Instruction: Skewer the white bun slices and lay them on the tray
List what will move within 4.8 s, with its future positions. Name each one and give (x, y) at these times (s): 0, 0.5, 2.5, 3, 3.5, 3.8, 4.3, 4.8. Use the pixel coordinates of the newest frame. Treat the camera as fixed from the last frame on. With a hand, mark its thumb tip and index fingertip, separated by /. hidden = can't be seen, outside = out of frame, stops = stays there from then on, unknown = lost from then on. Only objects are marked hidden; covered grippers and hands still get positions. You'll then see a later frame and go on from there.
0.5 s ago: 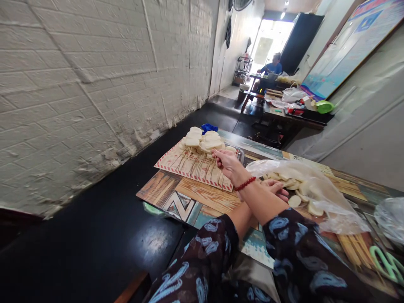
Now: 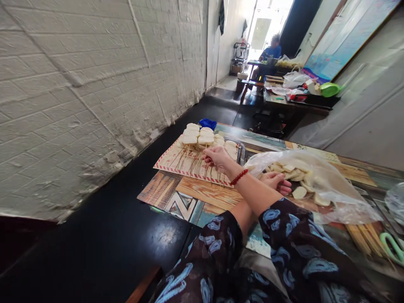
thin bamboo skewer: hidden hidden hidden hidden hidden (372, 218) (335, 211) (345, 200)
clear plastic bag of bun slices: (306, 183) (306, 183) (293, 172) (316, 179) (301, 176) (300, 174) (300, 174) (296, 169)
left hand: (287, 174)/(287, 179) (288, 161)/(287, 165) (279, 150)/(276, 155) (305, 229)/(310, 216) (304, 217)/(300, 220) (321, 193)/(312, 188) (323, 169)/(310, 165) (297, 156)/(295, 151)
right hand: (201, 151)/(204, 156) (286, 181)/(277, 178) (360, 200)/(358, 200) unknown

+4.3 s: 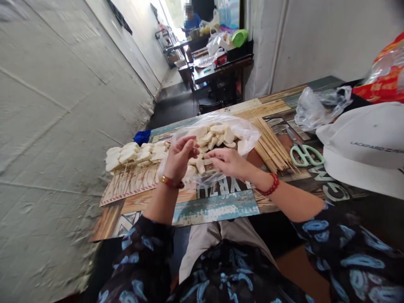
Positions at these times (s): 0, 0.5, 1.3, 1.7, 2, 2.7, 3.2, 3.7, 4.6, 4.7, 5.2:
thin bamboo skewer: (229, 167) (257, 146) (256, 145) (257, 147) (258, 146) (254, 151) (240, 160) (227, 169) (236, 173) stops
large oval white bun slice: hidden hidden hidden hidden hidden (214, 144) (202, 144) (201, 150) stops
left hand: (197, 141)/(198, 140) (205, 131)/(205, 127) (215, 127)/(217, 128) (211, 143)/(213, 138) (226, 132)/(225, 129) (212, 145)/(208, 142) (200, 144)/(201, 141) (201, 150)/(203, 149) (201, 150)/(205, 149) stops
right hand: (213, 159)/(205, 160) (240, 130)/(235, 127) (241, 126)/(234, 121) (241, 132)/(233, 128) (241, 131)/(234, 128) (235, 136)/(229, 133) (221, 147)/(219, 146) (214, 166)/(217, 170) (220, 165)/(215, 168) stops

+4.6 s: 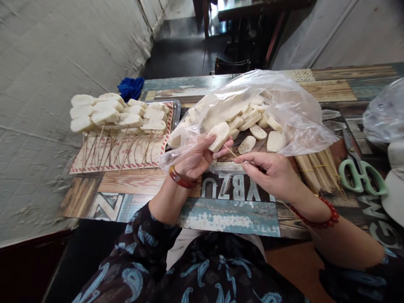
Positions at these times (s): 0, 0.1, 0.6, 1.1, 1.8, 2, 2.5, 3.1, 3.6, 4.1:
thin bamboo skewer: (268, 184) (268, 185) (268, 187) (270, 190) (258, 176) (259, 172) (269, 184) (263, 185) stops
large oval white bun slice: (218, 136) (218, 137) (219, 138) (224, 140) (221, 143) (222, 145) (241, 157) (239, 157) stops
left hand: (218, 134)/(223, 132) (219, 134)/(224, 132) (220, 136)/(226, 134) (229, 140)/(231, 137) (215, 136)/(224, 129) (217, 142)/(228, 134) (224, 162)/(236, 149) (229, 158)/(240, 152) (225, 158)/(240, 146) (230, 156)/(241, 159)
right hand: (244, 165)/(233, 166) (244, 165)/(234, 165) (244, 163)/(234, 164) (243, 163)/(233, 164) (240, 163)/(236, 168) (243, 165)/(239, 171) (250, 171)/(248, 178) (245, 170)/(243, 179) (243, 169)/(244, 179) (240, 170)/(246, 183)

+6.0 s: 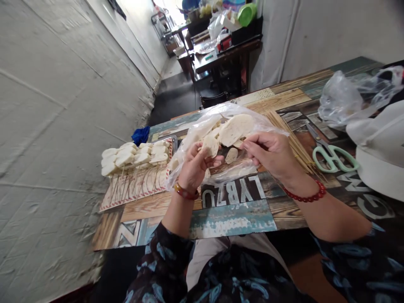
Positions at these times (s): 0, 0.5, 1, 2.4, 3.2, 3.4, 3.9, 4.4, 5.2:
thin bamboo skewer: (246, 150) (243, 153) (240, 167) (234, 173) stops
large oval white bun slice: (237, 130) (234, 135) (227, 155) (221, 163) (221, 162) (223, 161) (226, 161) stops
medium oval white bun slice: (210, 146) (207, 150) (196, 152) (196, 152) (200, 154) (198, 154) (198, 158) stops
left hand: (211, 149)/(208, 148) (203, 152)/(205, 150) (202, 157)/(198, 146) (197, 150)/(199, 146) (201, 155)/(204, 146) (195, 154)/(201, 145) (193, 156)/(203, 145) (193, 158)/(205, 146) (198, 159)/(208, 150)
right hand: (240, 144)/(239, 151) (238, 150)/(238, 156) (232, 166)/(232, 173) (229, 170)/(231, 178) (229, 170)/(231, 177) (230, 170)/(232, 176) (229, 169)/(233, 176) (229, 169)/(233, 176) (227, 171)/(237, 179)

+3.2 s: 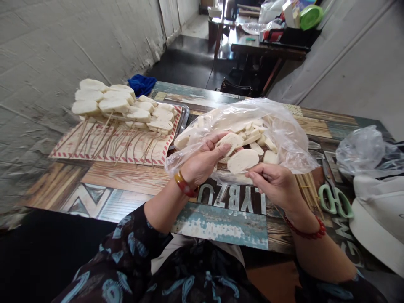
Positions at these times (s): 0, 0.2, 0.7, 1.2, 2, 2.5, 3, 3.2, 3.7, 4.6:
large oval white bun slice: (243, 161) (244, 160) (249, 162) (252, 162) (250, 165) stops
medium oval white bun slice: (230, 143) (230, 142) (230, 147) (232, 148) stops
left hand: (235, 145)/(235, 135) (232, 142)/(235, 133) (233, 143)/(240, 135) (234, 146)/(245, 137) (237, 150)/(245, 143) (237, 150)/(244, 141) (238, 151)/(245, 145) (239, 151)/(246, 147) (235, 149)/(241, 138) (235, 149)/(242, 140)
right hand: (250, 173)/(248, 181) (250, 173)/(248, 181) (251, 172)/(250, 182) (250, 172)/(248, 180) (248, 174)/(253, 186) (249, 174)/(253, 185) (247, 173)/(252, 186) (247, 173)/(253, 187) (248, 173)/(251, 185) (248, 172)/(253, 190)

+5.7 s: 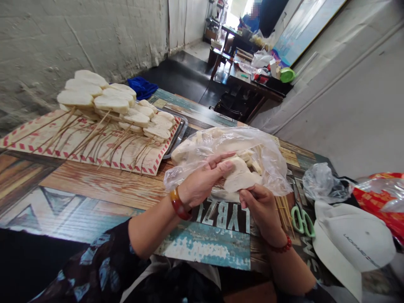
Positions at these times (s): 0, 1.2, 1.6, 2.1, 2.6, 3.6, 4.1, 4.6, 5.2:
thin bamboo skewer: (249, 195) (241, 194) (296, 190) (294, 188) (299, 187) (266, 193) (294, 196) (288, 189) (288, 196)
large oval white bun slice: (242, 181) (235, 180) (299, 169) (296, 171) (305, 169) (262, 177) (297, 171) (291, 169) (288, 174)
medium oval white bun slice: (234, 167) (234, 165) (300, 149) (296, 153) (311, 152) (257, 162) (299, 151) (290, 151) (289, 157)
small white bun slice: hidden hidden hidden (237, 172) (250, 174) (228, 159) (245, 188) hidden hidden
left hand: (238, 162)/(239, 155) (244, 164)/(242, 164) (232, 158)/(229, 156) (238, 176)/(235, 176) (253, 179)/(250, 166) (238, 160)/(234, 151) (250, 194)/(251, 186) (223, 164)/(226, 159) (206, 178)/(210, 174)
right hand: (239, 189)/(240, 199) (238, 190)/(238, 198) (293, 179)/(285, 184) (290, 179)/(285, 188) (299, 179)/(291, 186) (266, 191)/(255, 193) (284, 188)/(285, 188) (283, 184)/(283, 186) (282, 187)/(277, 189)

